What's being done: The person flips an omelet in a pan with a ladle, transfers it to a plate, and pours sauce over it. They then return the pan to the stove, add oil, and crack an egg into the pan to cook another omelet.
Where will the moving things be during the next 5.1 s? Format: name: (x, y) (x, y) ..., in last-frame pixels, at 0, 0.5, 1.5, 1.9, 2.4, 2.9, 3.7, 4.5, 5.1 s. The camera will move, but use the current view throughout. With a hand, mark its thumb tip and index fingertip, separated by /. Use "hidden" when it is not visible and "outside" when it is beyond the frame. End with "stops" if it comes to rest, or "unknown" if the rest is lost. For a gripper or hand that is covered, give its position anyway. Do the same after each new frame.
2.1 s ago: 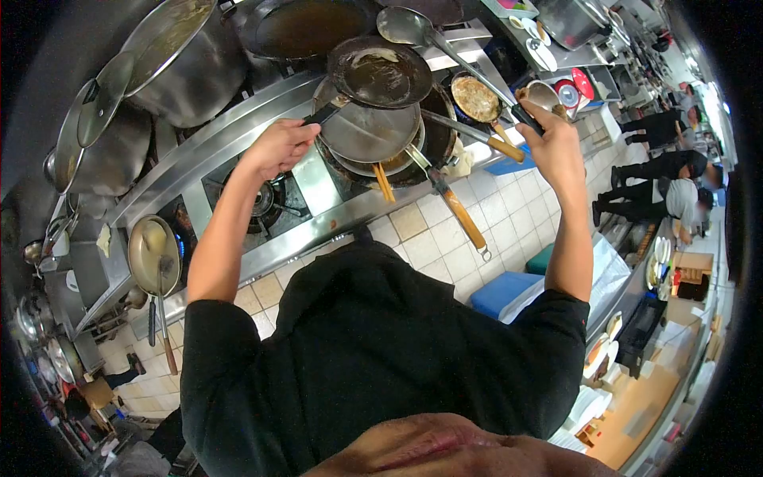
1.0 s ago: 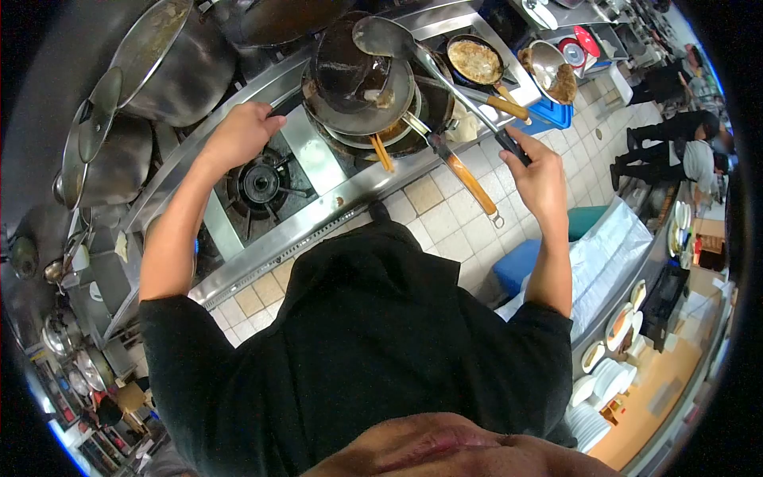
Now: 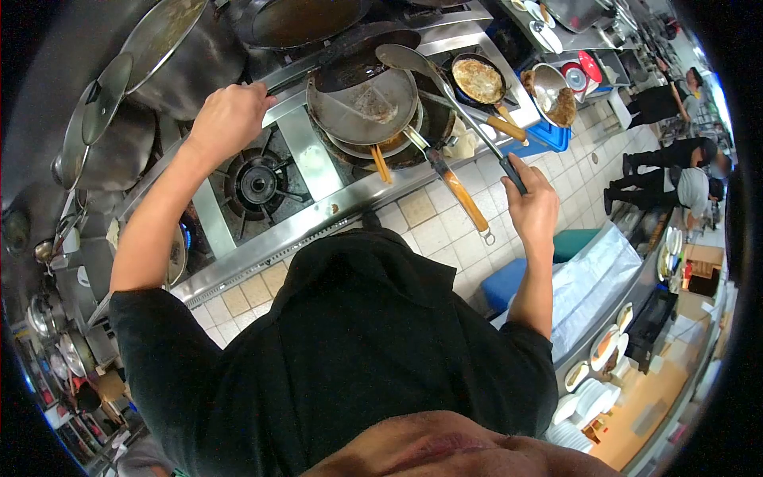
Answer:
small dark frying pan: (361, 57) (334, 41) (233, 80) (228, 73) (245, 58) (258, 49) (279, 28) (286, 30) (284, 36)
steel ladle with black handle: (448, 97) (449, 89) (365, 6) (356, 17) (358, 22) (358, 9) (337, 14) (341, 15) (330, 12)
left hand: (271, 99)/(254, 104) (249, 98)/(231, 107) (228, 165)/(238, 179) (224, 157)/(235, 169) (240, 136)/(249, 148) (249, 119)/(257, 132) (266, 93)/(273, 107) (272, 96)/(278, 109) (268, 101)/(274, 115)
right hand: (509, 181)/(513, 160) (507, 179)/(514, 157) (411, 39)/(414, 27) (387, 32)/(392, 27) (386, 32)/(389, 27) (391, 17)/(393, 18) (392, 23)/(389, 18) (393, 40)/(394, 28) (394, 53)/(391, 31)

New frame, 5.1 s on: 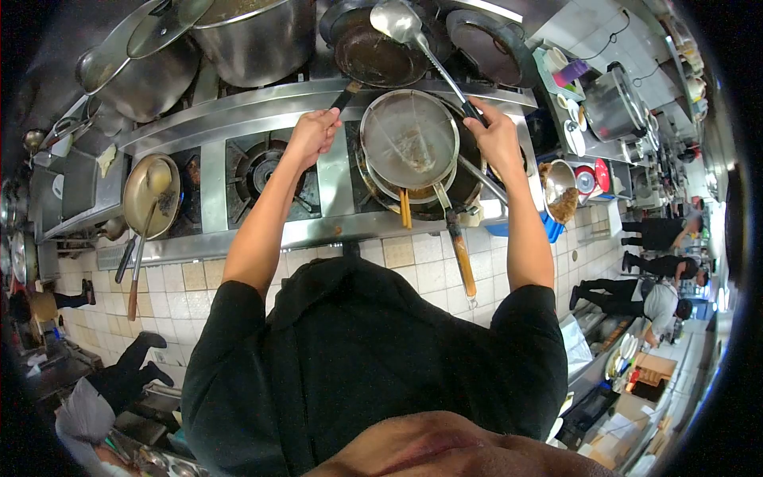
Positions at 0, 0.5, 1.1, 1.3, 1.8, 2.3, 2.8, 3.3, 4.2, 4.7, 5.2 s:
small dark frying pan: (379, 56) (372, 67) (312, 127) (292, 149) (271, 170) (271, 171) (269, 175) (269, 176) (262, 177) stops
steel ladle with black handle: (430, 57) (453, 100) (427, 189) (414, 191) (410, 197) (417, 190) (423, 195) (427, 228) (417, 193) stops
left hand: (336, 109)/(335, 124) (322, 120)/(322, 136) (257, 196)/(260, 210) (249, 223)/(252, 235) (247, 237)/(251, 247) (253, 240)/(258, 250) (252, 243)/(259, 251) (253, 245)/(260, 252) (262, 235)/(243, 226) (296, 305)/(279, 287) (374, 350)/(366, 338)
right hand: (468, 120)/(472, 100) (475, 162)/(476, 145) (421, 255)/(435, 239) (405, 262)/(419, 247) (390, 261)/(404, 250) (414, 249)/(427, 234) (420, 247)/(432, 232) (430, 255)/(442, 243) (469, 446)/(469, 441) (499, 444)/(497, 440) (487, 451)/(488, 448)

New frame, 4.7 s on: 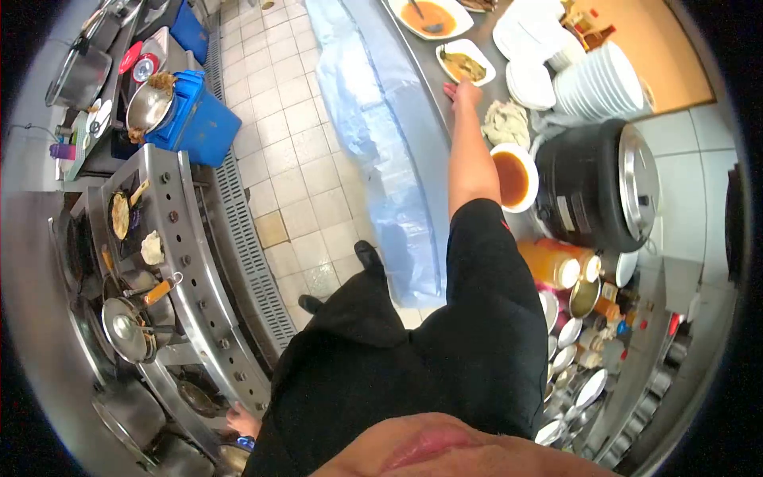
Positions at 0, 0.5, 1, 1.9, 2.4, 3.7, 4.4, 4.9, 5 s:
white square dish: (465, 63) (455, 80) (313, 196) (187, 410) (186, 423) (164, 416) (175, 423) (170, 428) (169, 426)
egg-coated eggplant omelet: (465, 66) (454, 83) (316, 190) (193, 395) (187, 416) (190, 405) (198, 405) stops
left hand: (236, 401)/(229, 409) (248, 351)/(242, 356) (244, 332)/(238, 330) (222, 414)/(219, 413) (207, 421)/(204, 419) (200, 409)/(201, 408) stops
right hand: (462, 77)/(459, 79) (467, 105)/(464, 101) (361, 197)/(354, 186) (204, 374)/(202, 372) (192, 391)/(193, 389) (160, 392)/(162, 388) (173, 403)/(172, 399) stops

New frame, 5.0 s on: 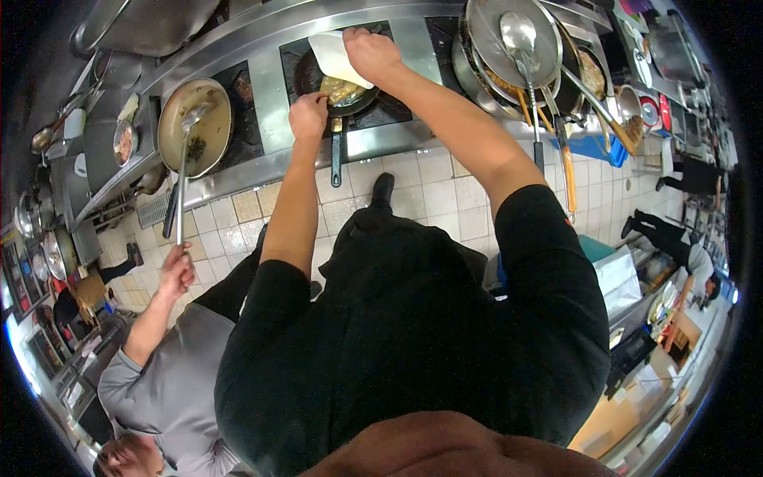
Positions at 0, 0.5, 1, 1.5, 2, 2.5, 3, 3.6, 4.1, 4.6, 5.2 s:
small dark frying pan: (336, 79) (336, 79) (336, 79) (336, 79) (336, 73) (339, 75) (338, 76) (352, 113) (370, 284) (351, 379) (281, 415)
steel ladle with black handle: (529, 89) (529, 89) (529, 89) (529, 89) (529, 89) (529, 89) (541, 99) (469, 95) (379, 334) (306, 431) (226, 431)
white square dish: (339, 57) (497, 142) (572, 359) (552, 373) (555, 376) hidden hidden hidden hidden (544, 388) (544, 388)
egg-coated eggplant omelet: (341, 88) (362, 98) (386, 110) (386, 110) (369, 102) (348, 89) (344, 94) (370, 147) (391, 325) (365, 404) (285, 435)
left hand: (323, 98)/(322, 94) (328, 122)/(311, 109) (338, 162)/(325, 149) (359, 228)/(346, 213) (334, 188)/(324, 189) (339, 152)/(346, 161) (346, 157)/(355, 169) (399, 215)/(409, 219) (434, 343)/(443, 342) (414, 395)/(422, 390) (324, 430)/(331, 427)
right hand: (356, 44)/(359, 41) (493, 151)/(484, 137) (558, 370)/(562, 366) (542, 366)/(534, 365) (549, 369)/(547, 368) (544, 196)/(543, 187) (543, 155)/(539, 166) (541, 202)/(541, 204) (452, 360)/(458, 351) (334, 432)/(338, 425) (236, 428)/(240, 424)

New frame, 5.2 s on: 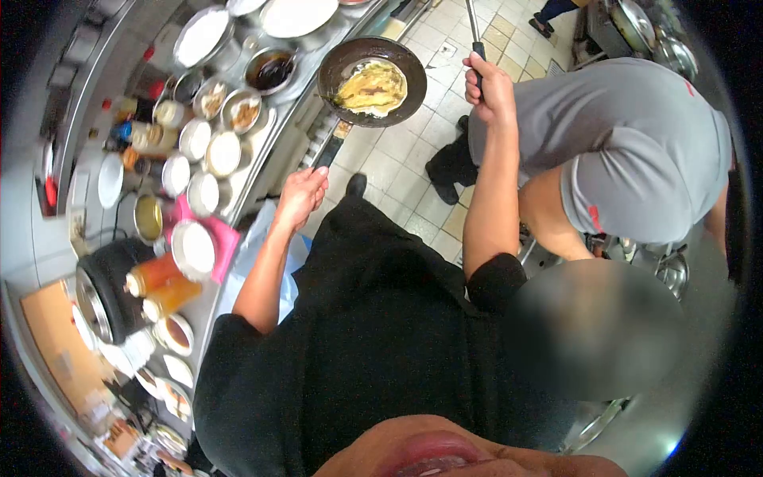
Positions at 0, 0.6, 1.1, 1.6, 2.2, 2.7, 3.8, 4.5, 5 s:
small dark frying pan: (372, 82) outside outside outside outside outside outside outside outside
steel ladle with black handle: (471, 14) outside outside outside outside outside outside stops
egg-coated eggplant omelet: (370, 88) outside outside outside outside outside outside outside outside
left hand: (326, 169)/(323, 185) (423, 1)/(415, 9) outside outside outside outside outside outside outside
right hand: (473, 54)/(467, 65) (535, 1)/(531, 6) outside outside outside outside outside outside outside

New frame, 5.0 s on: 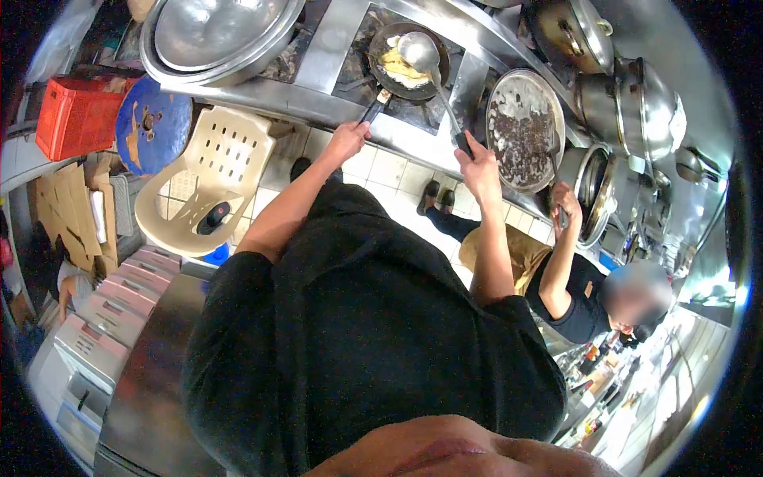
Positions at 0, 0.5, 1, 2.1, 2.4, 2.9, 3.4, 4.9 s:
steel ladle with black handle: (441, 95) (435, 96) (441, 106) (455, 104) (451, 98) (439, 103) (452, 99) (463, 100)
left hand: (368, 123)/(367, 138) (368, 125)/(368, 140) (368, 127)/(368, 140) (367, 138)/(366, 145) (365, 140)/(368, 148) (367, 146)/(366, 153) (368, 149)/(367, 157) (272, 187)/(275, 192)
right hand: (458, 153)/(465, 136) (455, 160)/(465, 139) (463, 173)/(473, 149) (471, 162)/(479, 142) (471, 162)/(479, 140) (459, 165)/(468, 139) (468, 164)/(478, 141) (469, 162)/(482, 144)

